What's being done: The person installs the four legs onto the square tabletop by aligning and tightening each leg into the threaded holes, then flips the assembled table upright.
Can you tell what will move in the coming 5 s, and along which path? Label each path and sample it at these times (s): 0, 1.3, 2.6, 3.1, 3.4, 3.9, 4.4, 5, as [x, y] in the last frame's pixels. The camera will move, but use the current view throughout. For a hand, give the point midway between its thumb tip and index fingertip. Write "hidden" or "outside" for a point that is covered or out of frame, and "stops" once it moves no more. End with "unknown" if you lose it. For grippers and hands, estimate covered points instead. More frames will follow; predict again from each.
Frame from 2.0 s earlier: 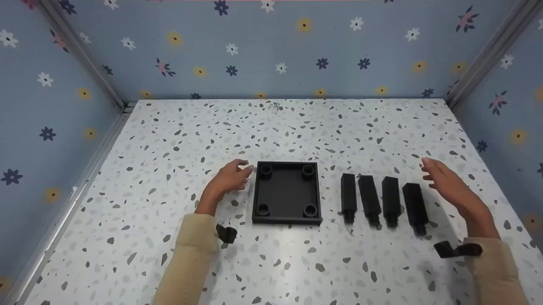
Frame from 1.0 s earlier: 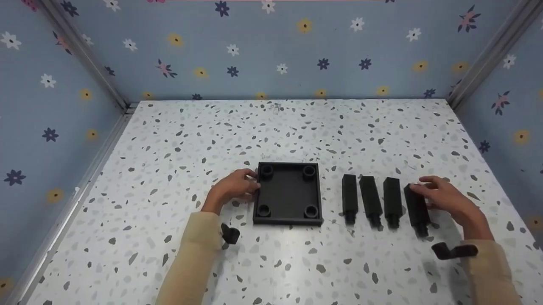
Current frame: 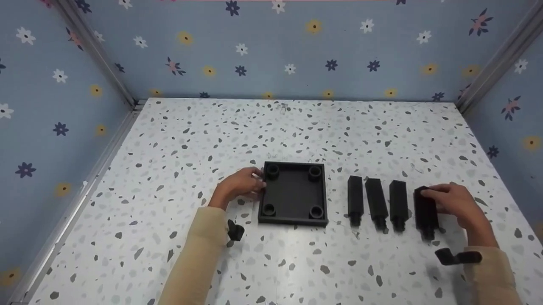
black square table leg: [426, 213] [406, 185] [356, 162] [334, 158] [322, 158] [299, 153] [285, 151] [273, 155]
right hand: [417, 185] [406, 159] [357, 138] [333, 137] [321, 138] [299, 134] [283, 132] [270, 134]

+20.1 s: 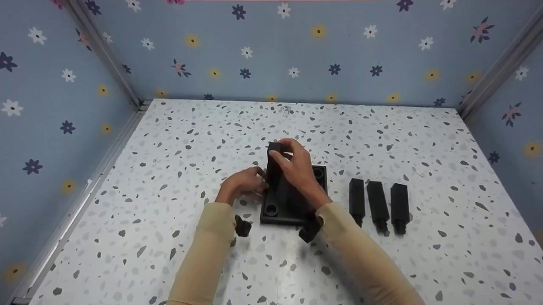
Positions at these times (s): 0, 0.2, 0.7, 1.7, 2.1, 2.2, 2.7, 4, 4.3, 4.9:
right hand: [268, 143] [268, 144] [280, 139] [318, 145] [334, 151] [340, 153] [369, 159] [408, 175] [404, 179] [395, 181]

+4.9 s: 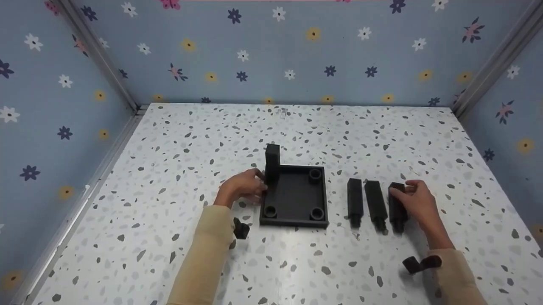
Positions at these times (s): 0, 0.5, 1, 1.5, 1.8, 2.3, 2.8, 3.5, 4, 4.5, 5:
black square table leg: [397, 207] [398, 207] [402, 206] [402, 197] [398, 192] [391, 185] [380, 176] [359, 167] [346, 161] [333, 159] [323, 157]
right hand: [393, 180] [392, 181] [398, 180] [401, 172] [399, 167] [392, 160] [380, 152] [361, 143] [349, 138] [336, 138] [327, 139]

